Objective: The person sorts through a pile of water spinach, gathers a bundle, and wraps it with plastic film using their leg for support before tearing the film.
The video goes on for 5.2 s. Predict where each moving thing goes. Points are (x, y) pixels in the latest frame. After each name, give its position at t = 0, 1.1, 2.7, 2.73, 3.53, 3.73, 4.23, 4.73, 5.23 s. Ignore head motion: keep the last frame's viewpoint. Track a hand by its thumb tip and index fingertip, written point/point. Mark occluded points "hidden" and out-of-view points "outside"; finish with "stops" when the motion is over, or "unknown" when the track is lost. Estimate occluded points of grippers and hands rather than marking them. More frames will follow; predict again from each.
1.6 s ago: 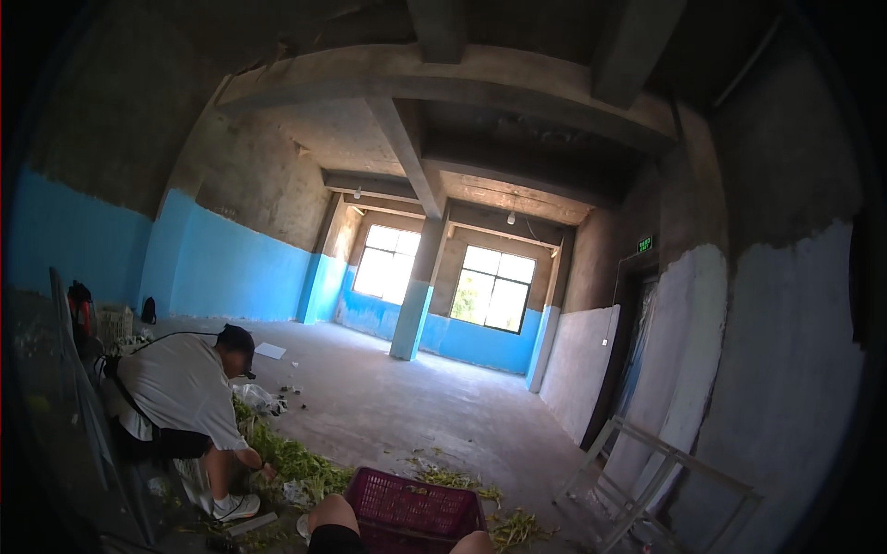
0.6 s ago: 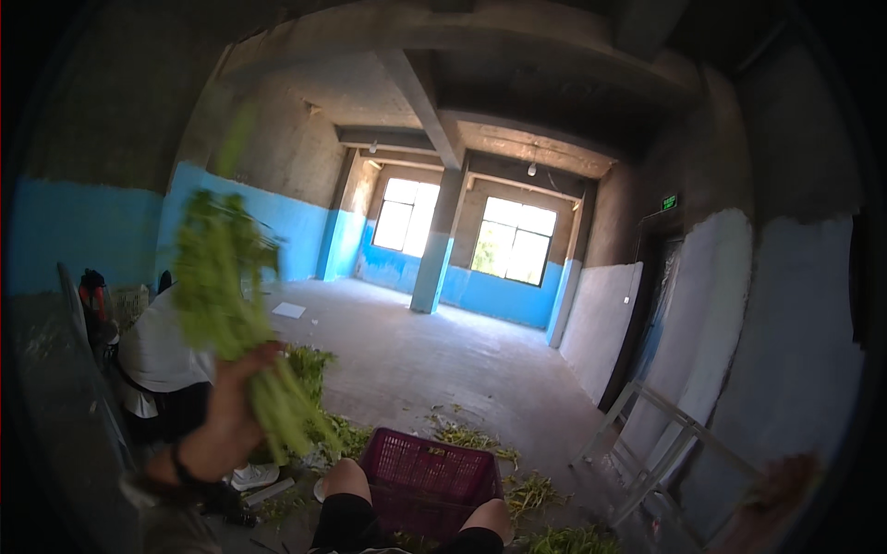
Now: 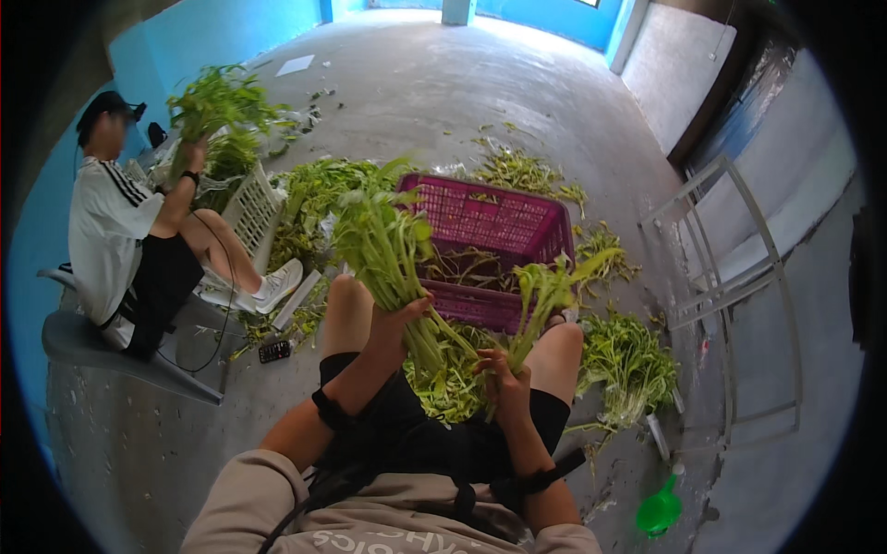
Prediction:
large bundle of water spinach: (391, 270) (416, 294) (425, 301) (424, 301) (447, 312) (451, 313) (431, 304) (408, 296) (406, 294)
small handful of water spinach stalks: (534, 319) (510, 332) (492, 327) (493, 328) (498, 331) (488, 327) (490, 322) (497, 330) (497, 330)
left hand: (425, 301)/(418, 287) (439, 305)/(442, 301) (450, 326)/(446, 320) (452, 329)/(448, 322) (466, 342)/(467, 326) (470, 348)/(471, 327) (455, 330)/(452, 316) (434, 308)/(432, 303) (432, 308)/(430, 301)
right hand: (494, 354)/(483, 355) (494, 361)/(485, 361) (464, 377)/(467, 370) (465, 375)/(468, 369) (478, 358)/(467, 360) (469, 364)/(463, 375) (474, 356)/(465, 363) stops

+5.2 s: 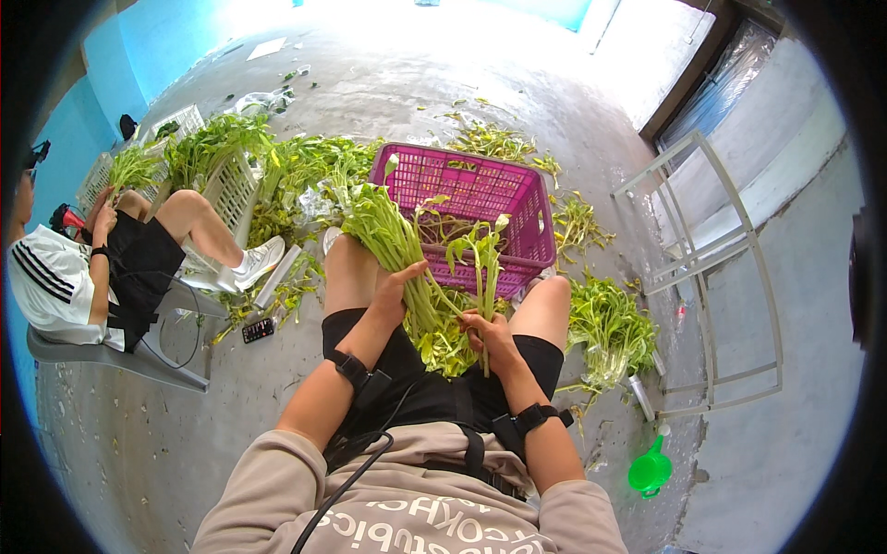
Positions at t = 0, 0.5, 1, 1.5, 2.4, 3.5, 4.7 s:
large bundle of water spinach: (396, 251) (411, 246) (366, 227) (404, 249) (423, 258) (431, 264) (379, 255)
small handful of water spinach stalks: (486, 284) (491, 285) (486, 276) (472, 261) (483, 276) (470, 284) (479, 290)
left hand: (423, 263)/(420, 258) (437, 281)/(432, 269) (393, 256)/(390, 242) (422, 272)/(423, 265) (442, 284)/(445, 276) (452, 295)/(450, 279) (399, 262)/(403, 257)
right hand: (467, 315)/(463, 316) (465, 314)/(467, 320) (455, 303)/(461, 306) (447, 310)/(447, 307) (472, 301)/(462, 296) (453, 315)/(452, 325) (460, 326)/(457, 328)

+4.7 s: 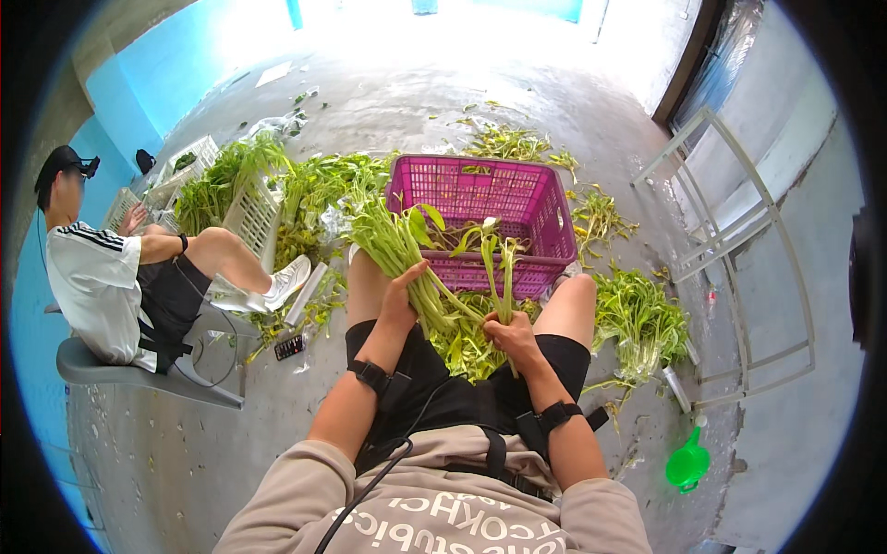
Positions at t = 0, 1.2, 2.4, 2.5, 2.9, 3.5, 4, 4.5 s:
large bundle of water spinach: (401, 259) (427, 257) (437, 255) (419, 253) (400, 247) (411, 247) (404, 249) (439, 260)
small handful of water spinach stalks: (502, 285) (491, 279) (499, 276) (501, 277) (512, 274) (491, 277) (516, 264) (514, 262)
left hand: (421, 265)/(424, 260) (451, 273)/(450, 268) (454, 278)/(460, 265) (440, 271)/(448, 260) (420, 259)/(426, 247) (433, 264)/(433, 253) (426, 262)/(432, 253) (455, 279)/(457, 271)
right hand: (485, 322)/(482, 325) (474, 317)/(471, 309) (486, 302)/(477, 319) (486, 302)/(479, 319) (492, 307)/(486, 314) (483, 318)/(489, 325) (501, 302)/(497, 300) (496, 302)/(491, 288)

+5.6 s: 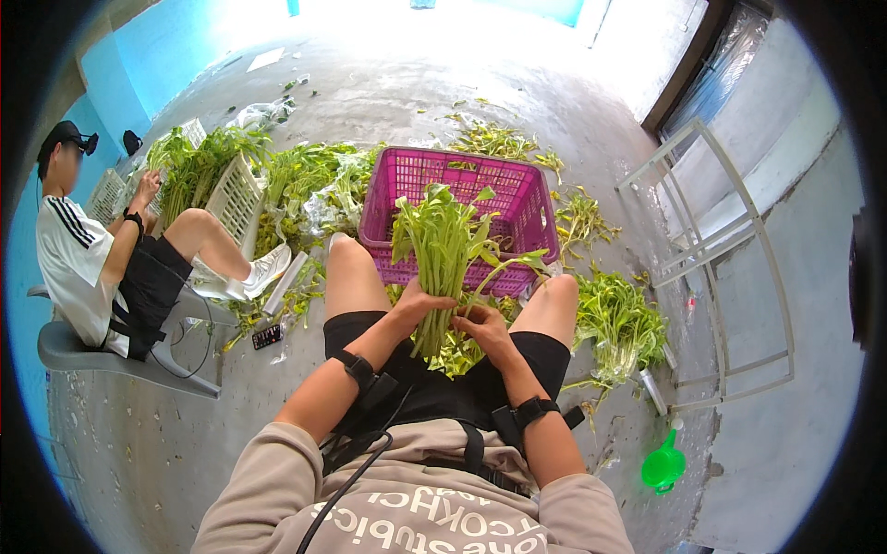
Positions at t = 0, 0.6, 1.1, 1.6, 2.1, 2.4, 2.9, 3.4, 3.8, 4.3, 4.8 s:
large bundle of water spinach: (441, 263) (401, 250) (419, 258) (394, 246) (434, 268) (432, 264) (413, 255) (411, 256) (409, 255) (388, 249) (441, 259)
small handful of water spinach stalks: (492, 277) (468, 281) (462, 304) (464, 288) (487, 272) (474, 250) hidden hidden hidden hidden hidden
left hand: (453, 299)/(452, 280) (423, 271)/(424, 268) (435, 282)/(436, 272) (414, 269)/(421, 268) (448, 295)/(448, 277) (450, 290)/(448, 273) (439, 279)/(433, 265) (436, 275)/(429, 263) (433, 274)/(429, 266) (415, 263)/(418, 261) (458, 294)/(454, 276)
right hand: (455, 318)/(452, 315) (466, 311)/(456, 312) (457, 319)/(456, 329) (457, 315)/(457, 315) (479, 303)/(460, 303) (460, 311)/(452, 321) (468, 311)/(458, 316) (472, 313)/(462, 320) (470, 314)/(460, 319) (464, 331)/(459, 325) (452, 312)/(458, 293)

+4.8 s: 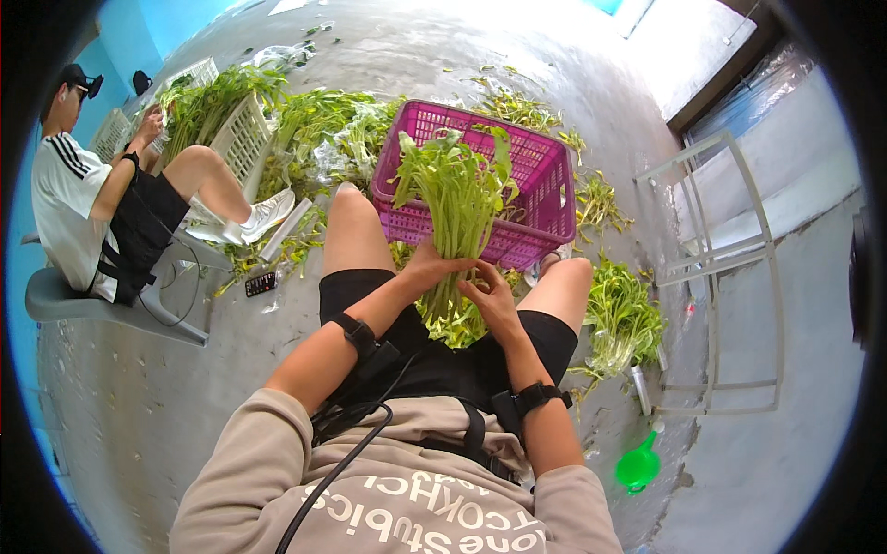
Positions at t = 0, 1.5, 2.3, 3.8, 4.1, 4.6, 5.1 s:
large bundle of water spinach: (457, 222) (413, 227) (416, 226) (415, 250) (418, 247) (443, 258) (412, 222)
leafy bunch of water spinach: hidden (527, 187) (487, 201) hidden hidden hidden hidden
roll of plastic film: hidden hidden hidden (518, 480) (518, 480) (519, 438) (572, 267)
left hand: (471, 261)/(469, 241) (437, 239)/(434, 236) (440, 246)/(435, 247) (417, 274)/(411, 268) (420, 273)/(413, 268) (435, 286)/(428, 282) (445, 247)/(442, 245)
right hand: (463, 279)/(469, 260) (510, 219)/(517, 212) (499, 216)/(513, 210) (545, 489)/(539, 494) (523, 539)/(514, 543) (506, 467)/(510, 466) (571, 331)/(568, 302)

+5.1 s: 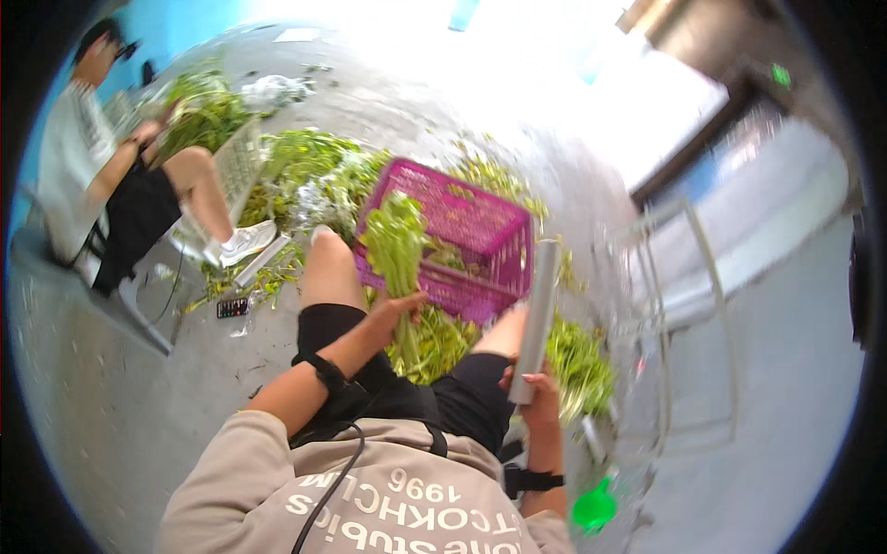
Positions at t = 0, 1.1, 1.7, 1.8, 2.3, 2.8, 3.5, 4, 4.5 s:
roll of plastic film: (535, 321) (438, 318) stops
left hand: (426, 296)/(422, 294) (429, 284)/(425, 278) (429, 293)/(425, 283) (430, 292)/(426, 283) (432, 290)/(427, 284) (431, 293)/(429, 281) (435, 289)/(425, 282) (433, 289)/(424, 285) (441, 287)/(432, 280)
right hand: (530, 377)/(529, 353) (464, 345)/(444, 346) (454, 294)/(459, 289) (439, 295)/(451, 289) (444, 306)/(451, 294) (443, 304)/(445, 292) (454, 301)/(457, 303) (444, 303)/(448, 304) (450, 301)/(462, 303)

